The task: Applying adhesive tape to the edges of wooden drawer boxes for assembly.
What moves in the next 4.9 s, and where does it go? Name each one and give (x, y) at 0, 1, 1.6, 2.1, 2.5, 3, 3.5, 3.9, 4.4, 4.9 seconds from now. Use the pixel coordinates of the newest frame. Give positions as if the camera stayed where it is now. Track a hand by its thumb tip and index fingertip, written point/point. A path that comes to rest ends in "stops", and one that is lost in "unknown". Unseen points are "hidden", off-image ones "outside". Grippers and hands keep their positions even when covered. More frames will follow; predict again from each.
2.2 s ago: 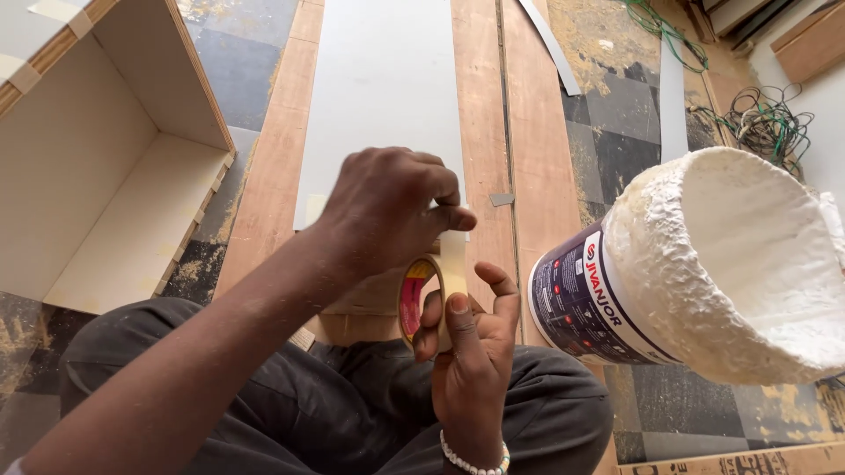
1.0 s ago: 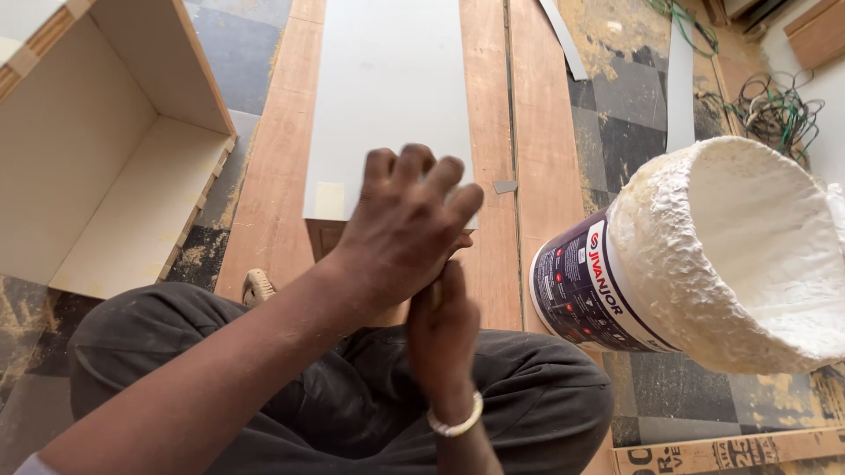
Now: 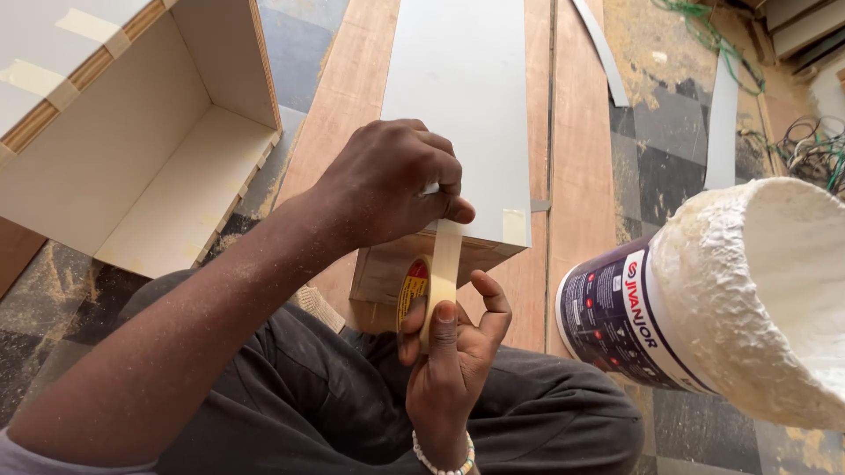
masking tape roll: (425, 298) (419, 305) (385, 323) (485, 291) (434, 302) (440, 326) (405, 350) (408, 292) (399, 286) (407, 292)
small white laminated drawer box: (456, 145) (456, 145) (456, 145) (447, 152) (510, 183) (506, 173) stops
left hand: (472, 220)/(435, 209) (460, 265)/(467, 234) (450, 232)/(470, 211) (423, 274)/(357, 202) (358, 126)/(387, 121) (324, 188)/(354, 166) (413, 305)/(398, 297) (435, 203)/(408, 202) (428, 198)/(420, 187) (418, 192)/(423, 160)
right hand: (451, 309)/(473, 272) (438, 287)/(431, 268) (372, 334)/(371, 340) (442, 281)/(487, 269) (419, 301)/(434, 283) (437, 357)/(454, 299) (393, 362)/(413, 303) (427, 280)/(439, 247) (410, 240)/(411, 225) (400, 233)/(408, 215)

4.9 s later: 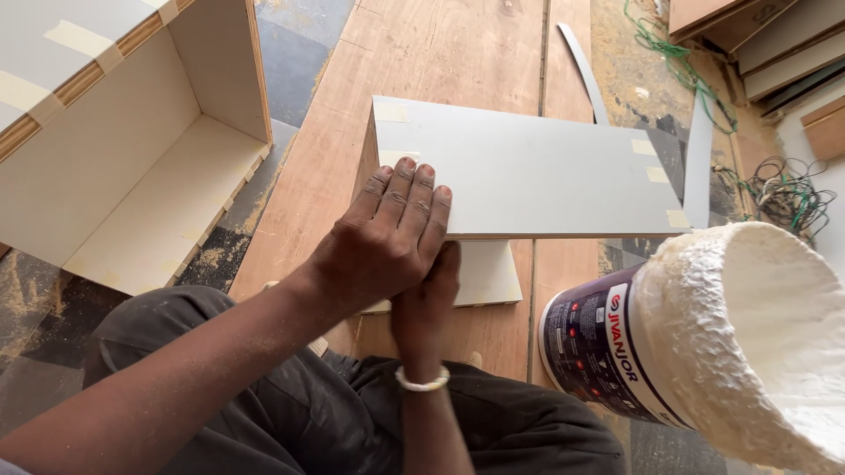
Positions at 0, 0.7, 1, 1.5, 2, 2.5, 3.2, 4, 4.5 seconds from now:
masking tape roll: (408, 318) (421, 330) (424, 329) (398, 324) (380, 332) (367, 338) (481, 341) (458, 343) (448, 344)
small white laminated drawer box: (508, 191) (509, 225) (501, 229) stops
left hand: (428, 219)/(436, 187) (385, 198)/(397, 169) (440, 307)/(418, 284) (477, 244)/(444, 235) (430, 244)/(456, 200) (456, 236)/(463, 220) (547, 266)/(513, 257) (517, 267)/(540, 232) (520, 253)/(542, 230)
right hand: (402, 255)/(411, 237) (423, 347)/(508, 311) (423, 354)/(520, 303) (437, 312)/(459, 278) (419, 262)/(413, 267) (357, 352)/(356, 352) (527, 350)/(543, 313) (481, 290)/(492, 267) (434, 348)/(432, 346)

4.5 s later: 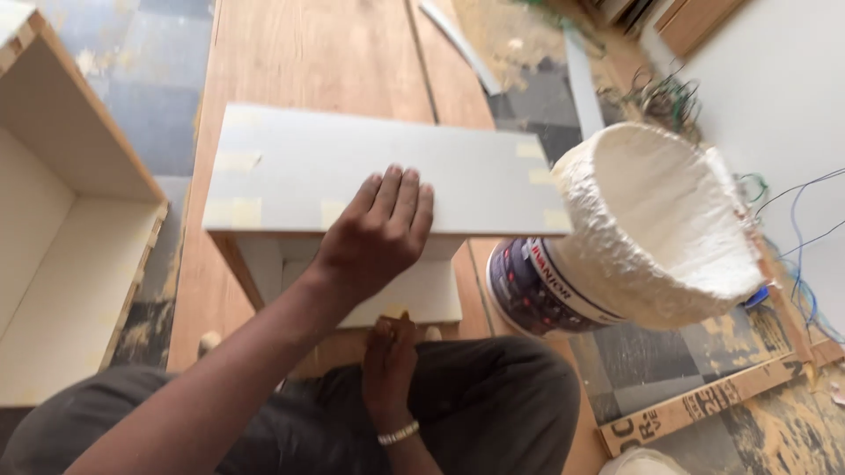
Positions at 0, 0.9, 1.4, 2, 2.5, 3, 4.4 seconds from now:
masking tape roll: (396, 318) (441, 290) (460, 293) (480, 296) (516, 339) (515, 321) (576, 287)
left hand: (409, 212)/(419, 184) (478, 216)/(454, 209) (463, 228)/(476, 187) (451, 221)/(460, 200) (526, 307)/(510, 297) (557, 239)/(539, 235) (524, 164)/(510, 162)
right hand: (383, 327)/(383, 326) (474, 270)/(476, 253) (457, 248)/(463, 222) (475, 297)/(477, 289) (527, 350)/(595, 303) (563, 312)/(563, 292) (560, 290)/(609, 263)

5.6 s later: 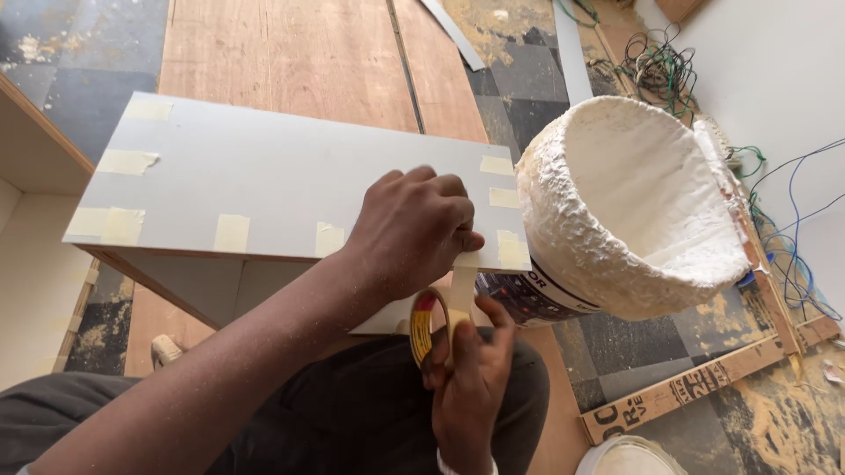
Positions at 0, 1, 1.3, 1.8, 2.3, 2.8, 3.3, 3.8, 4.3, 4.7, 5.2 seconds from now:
masking tape roll: (436, 327) (482, 316) (492, 313) (459, 298) (420, 281) (374, 260) (388, 299) (355, 299) (303, 345) (178, 386) (61, 396)
small white laminated drawer box: (304, 205) (304, 205) (304, 205) (310, 240) (328, 193) (318, 156) (282, 161) (248, 171) (243, 164) (231, 174) (196, 189)
left hand: (482, 242)/(458, 235) (477, 252)/(471, 230) (442, 318)/(445, 274) (237, 222)/(239, 225) (246, 148)/(227, 131) (251, 45)/(256, 47) (170, 114)/(216, 130) (355, 291)/(340, 282) (187, 299)/(179, 244) (129, 312)/(145, 273) (53, 310)/(36, 320)
right hand: (473, 320)/(474, 296) (392, 339)/(409, 313) (531, 285)/(501, 259) (515, 234)/(496, 220) (505, 246)/(509, 228) (364, 236)/(403, 222) (361, 310)/(411, 294) (315, 329)/(339, 298) (293, 375)/(310, 319) (167, 417)/(235, 303) (81, 405)/(118, 304)

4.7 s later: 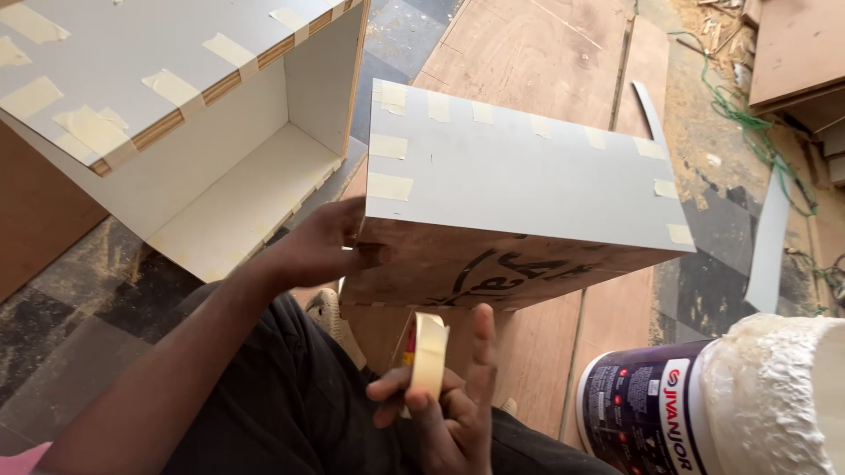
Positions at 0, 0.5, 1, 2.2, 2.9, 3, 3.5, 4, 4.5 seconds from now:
masking tape roll: (424, 362) (383, 326) (352, 293) (429, 317) (430, 299) (435, 299) (421, 296) (415, 300) (464, 313)
small white laminated drawer box: (508, 198) (518, 207) (518, 207) (518, 207) (518, 207) (518, 207) (518, 207) (518, 207) (513, 217)
left hand: (391, 268)/(401, 238) (407, 254)/(388, 253) (402, 174)/(376, 111) (416, 253)/(410, 189) (480, 208)/(448, 197) (482, 211)/(454, 190) (462, 242)/(453, 194) (447, 210)/(448, 193) (449, 246)/(448, 191)
right hand: (421, 389)/(487, 315) (415, 351)/(443, 274) (388, 257)/(376, 261) (420, 335)/(496, 270) (476, 276)/(474, 253) (467, 276)/(466, 255) (450, 245)/(433, 259) (448, 245)/(439, 248) (457, 318)/(485, 273)

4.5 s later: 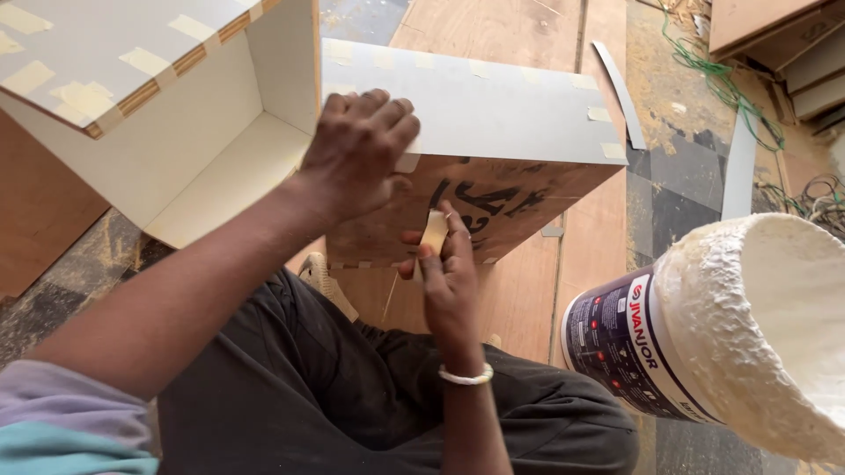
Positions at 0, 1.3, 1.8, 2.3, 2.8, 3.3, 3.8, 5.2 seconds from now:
masking tape roll: (432, 239) (447, 226) (475, 221) (507, 216) (502, 220) (495, 223) (507, 217) (583, 255)
small white laminated drawer box: (462, 145) (472, 131) (464, 130) (471, 135) (471, 135) (471, 135) (471, 135) (459, 145)
left hand: (411, 182)/(402, 129) (492, 168)/(472, 137) (472, 160)/(471, 138) (521, 183)/(505, 158) (534, 140)/(518, 136) (548, 150)/(523, 149) (531, 169)/(529, 131) (502, 196)/(512, 151)
right hand: (425, 242)/(447, 203) (469, 176)/(455, 181) (429, 221)/(435, 215) (518, 207)/(560, 172) (544, 193)/(534, 184) (520, 178)/(506, 189) (523, 175)/(512, 183) (559, 234)/(588, 239)

